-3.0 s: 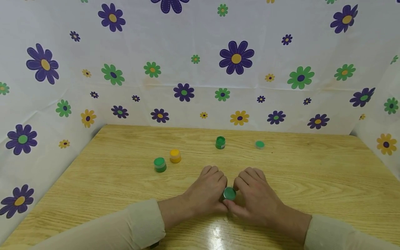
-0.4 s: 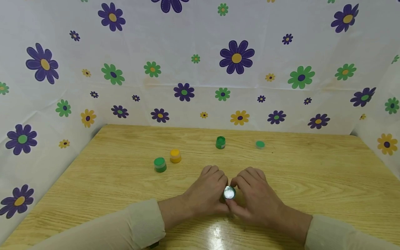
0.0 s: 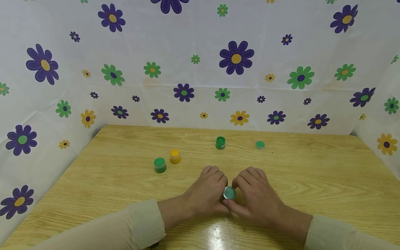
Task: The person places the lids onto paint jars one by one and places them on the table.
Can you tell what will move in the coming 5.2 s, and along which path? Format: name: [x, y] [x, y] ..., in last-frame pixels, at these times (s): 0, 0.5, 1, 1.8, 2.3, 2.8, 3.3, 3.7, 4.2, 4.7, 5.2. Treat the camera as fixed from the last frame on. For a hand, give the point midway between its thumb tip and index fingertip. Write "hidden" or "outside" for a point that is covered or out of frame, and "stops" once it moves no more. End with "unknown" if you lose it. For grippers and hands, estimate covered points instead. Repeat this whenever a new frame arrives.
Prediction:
dark green paint jar: [225, 196] [225, 196] [225, 196] [225, 197] [226, 197] [226, 199] [213, 179] [203, 160] [194, 145] [190, 146] [190, 146]
dark green jar lid: [229, 193] [229, 193] [229, 193] [229, 194] [231, 195] [230, 196] [214, 175] [203, 157] [196, 149] [190, 142] [190, 142]
left hand: [219, 194] [219, 193] [219, 195] [218, 194] [220, 196] [220, 199] [205, 177] [195, 161] [189, 147] [212, 146] [214, 147]
right hand: [221, 189] [222, 190] [222, 191] [221, 190] [223, 191] [223, 192] [234, 172] [247, 153] [254, 143] stops

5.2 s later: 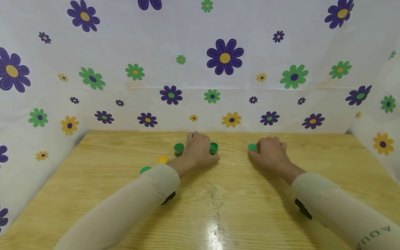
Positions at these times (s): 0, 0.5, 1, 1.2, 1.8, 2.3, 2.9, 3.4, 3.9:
green paint jar: [214, 149] [210, 168] [209, 203] [215, 217] [221, 206] [219, 209] stops
light green jar lid: [252, 147] [248, 154] [244, 196] [243, 205] [236, 201] [226, 205] [223, 208] stops
left hand: [205, 151] [201, 167] [200, 199] [205, 210] [210, 201] stops
right hand: [245, 148] [238, 153] [231, 189] [230, 197] [227, 195] [218, 197] [214, 200] [214, 201] [214, 198]

